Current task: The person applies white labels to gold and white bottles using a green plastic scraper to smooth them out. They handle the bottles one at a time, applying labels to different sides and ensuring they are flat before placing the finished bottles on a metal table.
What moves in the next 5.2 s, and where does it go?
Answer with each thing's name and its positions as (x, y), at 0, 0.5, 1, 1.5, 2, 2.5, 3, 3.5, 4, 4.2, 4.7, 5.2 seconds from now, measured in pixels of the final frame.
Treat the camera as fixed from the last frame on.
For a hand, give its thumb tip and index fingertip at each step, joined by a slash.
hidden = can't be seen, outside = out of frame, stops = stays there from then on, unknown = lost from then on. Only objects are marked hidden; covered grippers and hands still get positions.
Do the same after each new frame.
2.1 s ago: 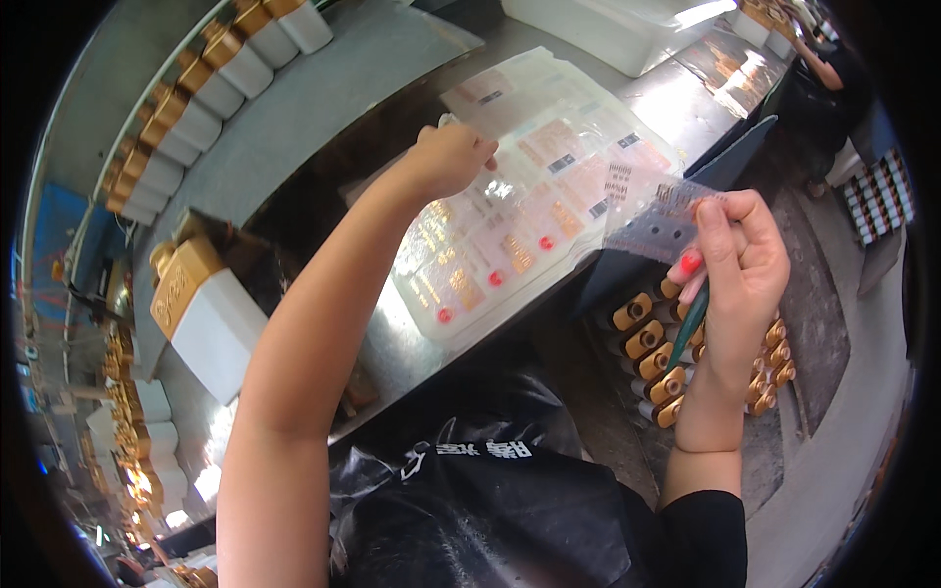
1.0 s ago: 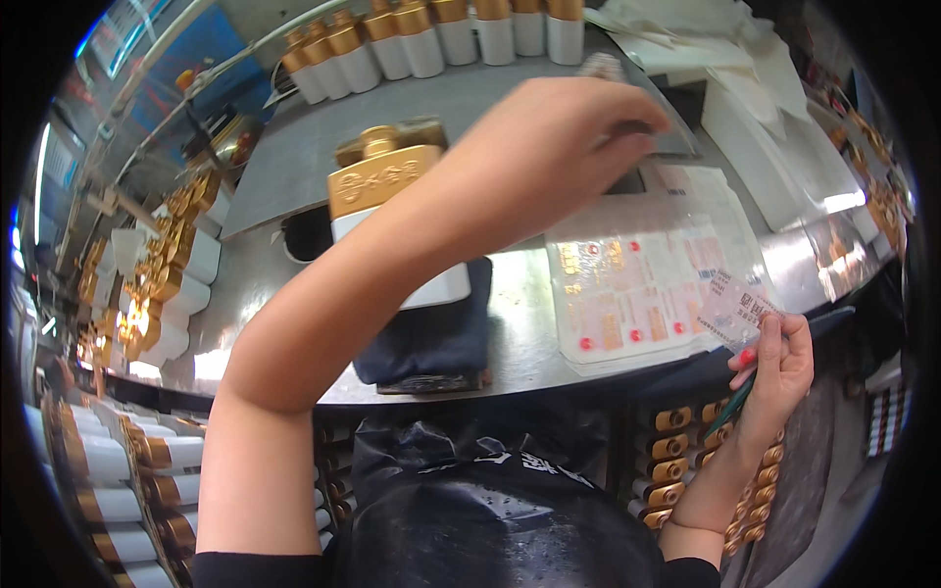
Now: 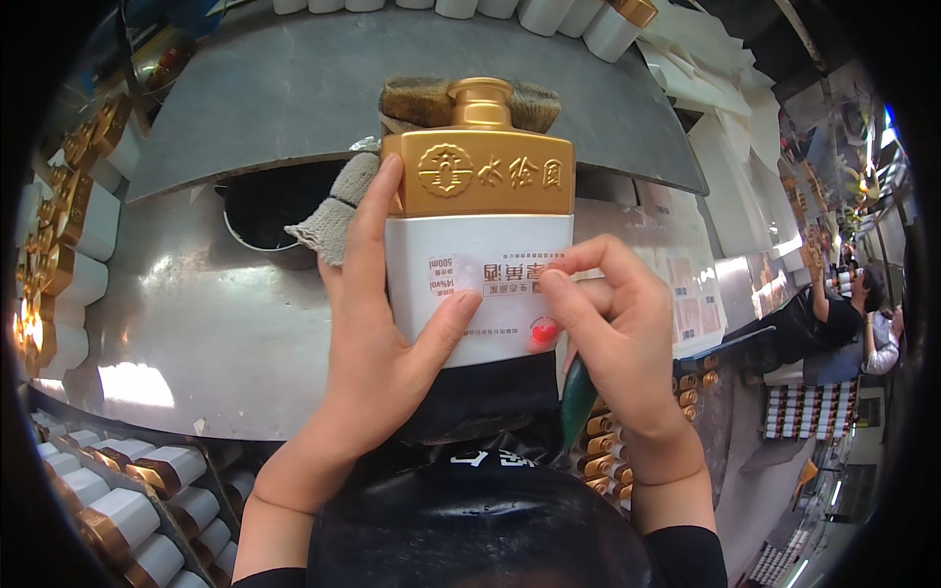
translucent printed label: (493, 298) (486, 294) (489, 304) (479, 293) (491, 293) (489, 303) (492, 314) (480, 317) (484, 314) (468, 315) (528, 347) (532, 399)
green plastic scraper: (576, 400) (584, 393) (589, 417) (584, 416) (580, 414) (592, 405) (628, 349) (585, 366) (581, 368) (593, 384) (623, 426) (649, 464)
left hand: (461, 299)/(387, 174) (441, 299)/(378, 177) (458, 376)/(433, 266) (443, 367)/(468, 360) (435, 346)/(467, 321) (421, 332)/(427, 305) (407, 309)/(385, 240) (434, 313)/(382, 240) (453, 318)/(393, 239) (450, 340)/(407, 285) (438, 391)/(428, 318) (510, 399)/(511, 345)
right hand: (550, 281)/(554, 286) (545, 297)/(575, 226) (544, 349)/(581, 256) (560, 352)/(528, 322) (533, 353)/(565, 260) (553, 329)/(570, 270) (546, 274)/(540, 240) (510, 287)/(490, 263) (518, 293)/(480, 263) (506, 307)/(464, 283) (564, 350)/(553, 348) (601, 382)/(609, 361)

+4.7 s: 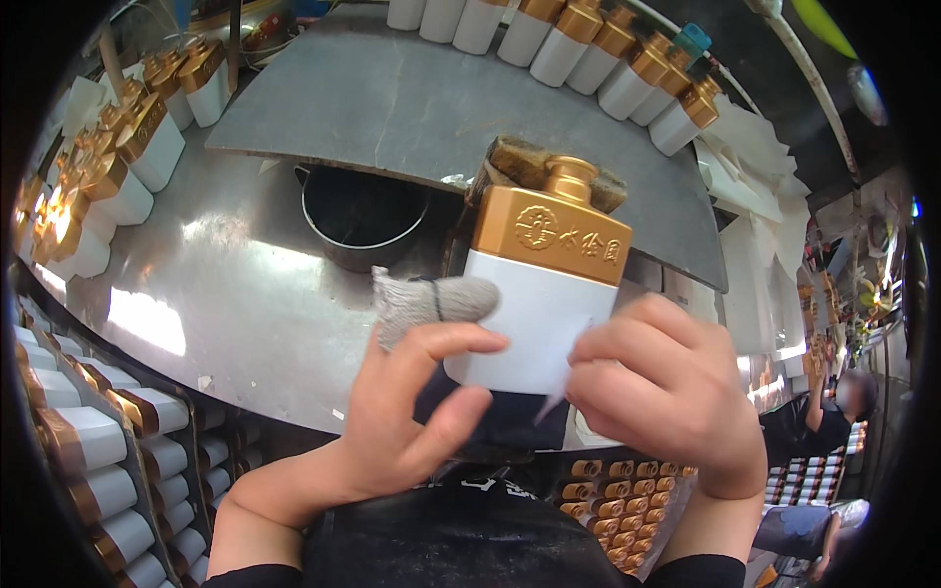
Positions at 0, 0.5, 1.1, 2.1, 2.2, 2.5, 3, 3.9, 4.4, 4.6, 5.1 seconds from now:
translucent printed label: (566, 379) (561, 417) (576, 393) (543, 329) (544, 330) (539, 328) (537, 326) (535, 326) (534, 329) (536, 329) (527, 323)
green plastic scraper: (628, 458) (643, 495) (664, 471) (621, 419) (619, 419) (598, 404) (609, 409) (600, 423) (596, 409) (601, 413) (609, 437)
left hand: (481, 401)/(491, 338) (547, 416)/(558, 372) (552, 355)/(559, 289) (509, 318)/(488, 189) (512, 316)/(490, 188) (519, 265)/(479, 167) (526, 303)/(473, 182) (530, 337)/(470, 198) (527, 295)/(480, 182) (524, 303)/(506, 188) (487, 336)/(535, 280)
right hand: (591, 389)/(590, 381) (619, 417)/(628, 401) (628, 391)/(640, 384) (605, 325)/(625, 288) (604, 323)/(626, 277) (573, 313)/(616, 253) (573, 327)/(614, 253) (561, 356)/(609, 263) (568, 328)/(611, 255) (574, 334)/(614, 259) (575, 359)/(601, 281)

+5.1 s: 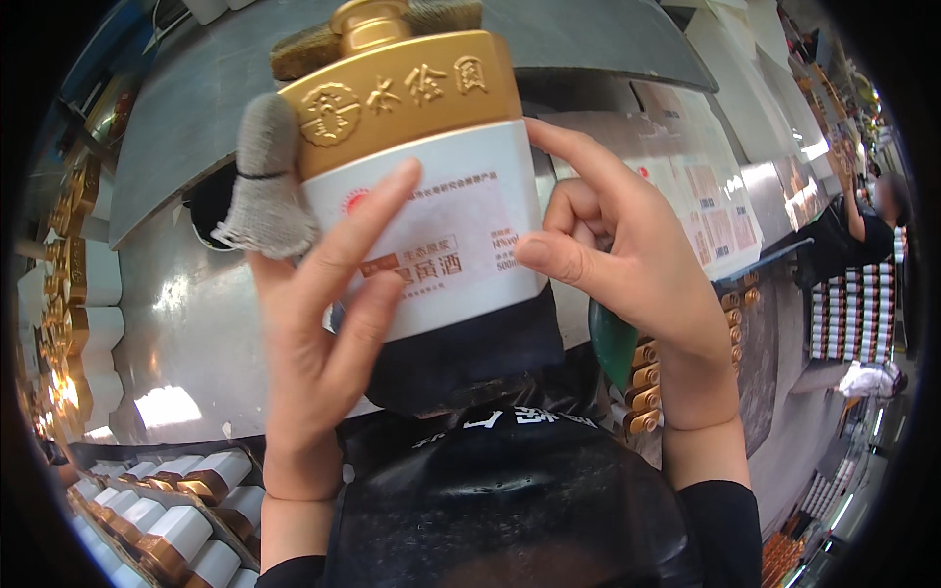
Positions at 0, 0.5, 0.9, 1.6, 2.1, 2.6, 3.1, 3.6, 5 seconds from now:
translucent printed label: (429, 235) (438, 231) (432, 228) (442, 208) (441, 212) (437, 219) (434, 233) (459, 234) (440, 239)
green plastic scraper: (613, 341) (598, 354) (619, 270) (555, 330) (557, 328) (556, 329) (556, 325) (557, 325) (599, 312)
left hand: (387, 276)/(398, 180) (379, 261)/(391, 172) (361, 262)/(370, 179) (419, 259)/(482, 227) (422, 273)/(489, 236) (423, 282)/(488, 247) (386, 259)/(384, 168) (430, 239)/(486, 183) (377, 253)/(278, 146)
right hand: (521, 251)/(522, 130) (528, 241)/(520, 151) (632, 228)/(624, 201) (572, 306)/(587, 294) (569, 305)/(586, 293) (565, 304)/(582, 293) (563, 306)/(582, 296) (564, 307)/(583, 297) (526, 239)/(579, 232)

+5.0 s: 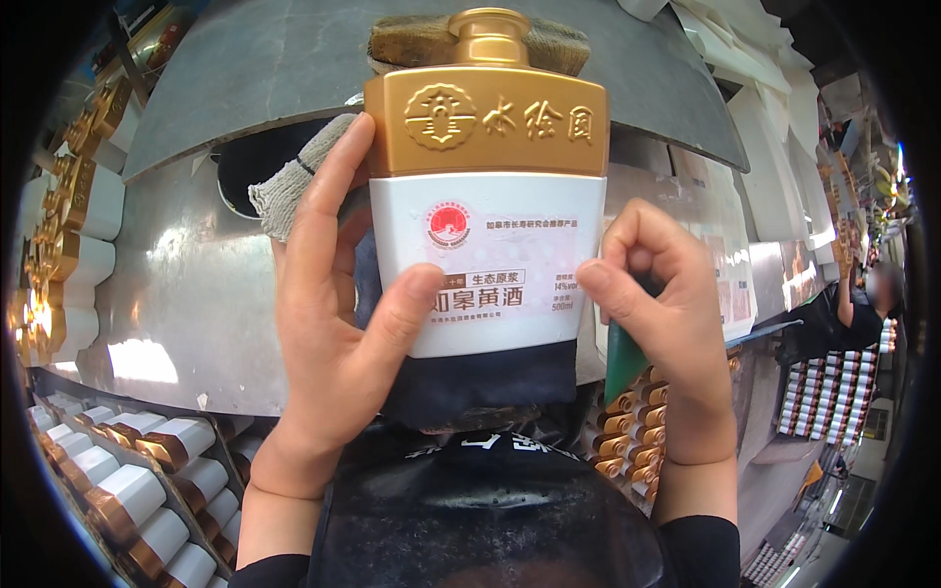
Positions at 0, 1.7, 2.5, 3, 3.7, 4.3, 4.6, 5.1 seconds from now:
green plastic scraper: (623, 360) hidden (576, 431) (656, 371) (565, 339) (514, 458) (689, 359) (658, 312)
left hand: (442, 265)/(357, 125) (242, 240)/(246, 170) (584, 433)/(576, 271) (453, 391)/(446, 334) (363, 335)/(337, 214) (501, 334)/(495, 213) (505, 446)/(538, 407) (423, 404)/(466, 339)
right hand: (573, 281)/(618, 284) (422, 393)/(415, 383) (588, 453)/(583, 449) (639, 380)/(682, 343) (589, 320)/(581, 269) (569, 465)/(542, 453) (706, 350)/(694, 334) (616, 286)/(600, 267)

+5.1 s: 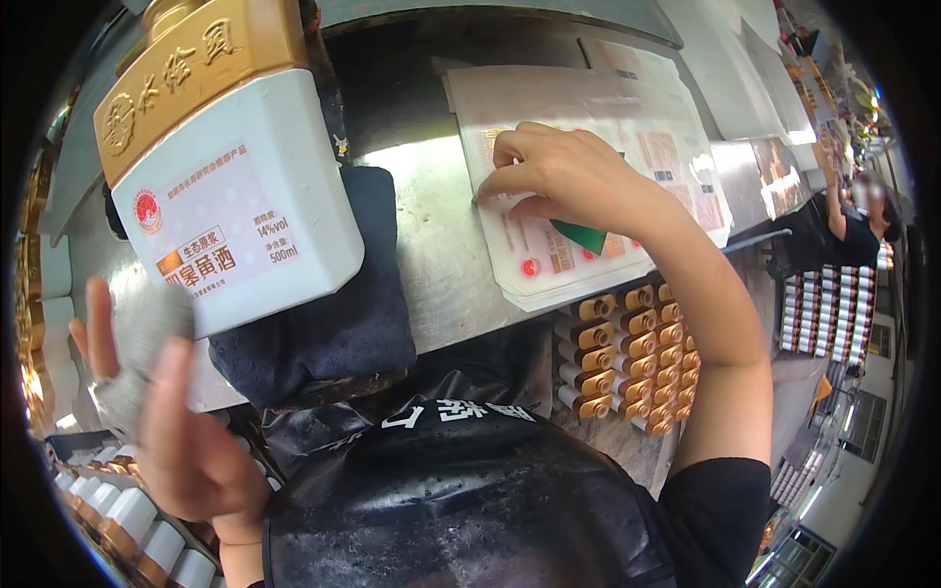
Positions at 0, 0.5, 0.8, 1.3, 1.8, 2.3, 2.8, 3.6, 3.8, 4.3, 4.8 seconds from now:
green plastic scraper: (582, 232) (557, 205) (587, 214) (200, 30) (339, 32) (391, 22) outside outside outside (431, 36) (603, 219)
small clear label strip: hidden hidden (520, 189) (143, 35) (224, 21) (242, 39) (238, 40) (224, 49) (225, 50) (199, 46) (184, 45)
left hand: (187, 392)/(194, 323) (116, 362)/(111, 285) (108, 324)/(99, 251) (71, 108)/(110, 46) (158, 25)/(154, 21) (185, 65)/(185, 39) (186, 64)/(198, 45) (165, 62)/(198, 45) (172, 68)/(199, 52) (99, 143)/(144, 71) (124, 169)/(209, 39)
right hand: (522, 208)/(492, 189) (500, 213)/(487, 198) (509, 189)/(517, 169) unknown

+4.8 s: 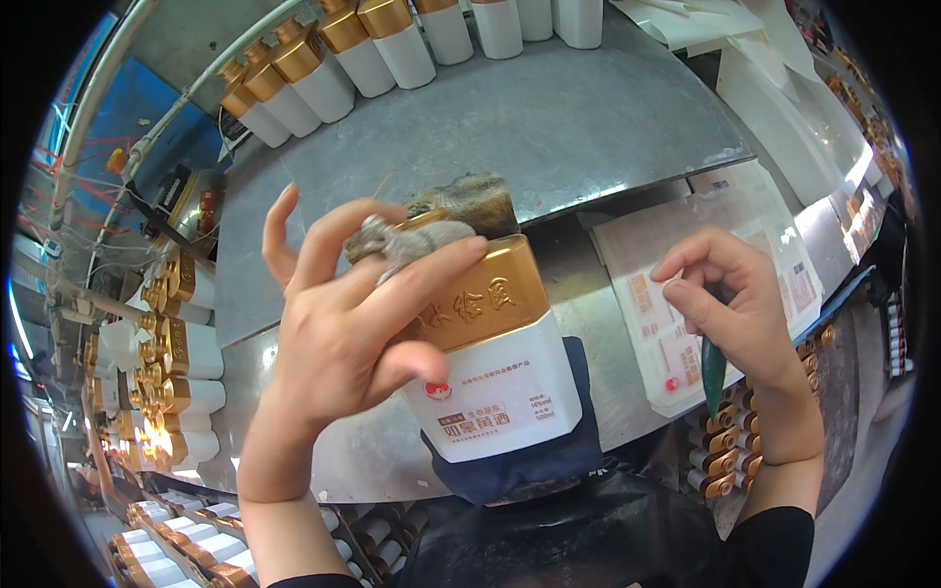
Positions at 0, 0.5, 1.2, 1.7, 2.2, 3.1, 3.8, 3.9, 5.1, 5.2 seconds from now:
gold and white bottle: (485, 345) (485, 345) (485, 345) (482, 353) (766, 450) (702, 499) hidden hidden hidden hidden
translucent printed label: (490, 400) (490, 400) (490, 400) (493, 413) (718, 483) hidden hidden hidden hidden hidden
green plastic scraper: (713, 365) (725, 375) (729, 320) (586, 254) (821, 545) (688, 516) (771, 405) (779, 396) (778, 347) (761, 346)
gold and white bottle: (254, 112) (254, 112) (254, 112) (254, 112) (254, 112) (254, 112) (254, 112) (254, 112) (250, 116) (224, 146)
left hand: (471, 374)/(451, 247) (347, 327)/(378, 259) (294, 388)/(305, 335) (294, 417)/(319, 382) (308, 425)/(355, 365) (716, 332)/(670, 276) (418, 356)/(429, 311) (380, 351)/(388, 309) (223, 92)/(213, 96) (198, 115)/(191, 116)
right hand: (668, 292)/(664, 280) (684, 304)/(679, 295) (659, 213)/(653, 212) (403, 261)/(455, 232) (830, 493)/(825, 466) (712, 501)/(709, 508) (795, 371)/(793, 371) (799, 358)/(797, 359) (783, 271)/(775, 276) (757, 270)/(749, 271)

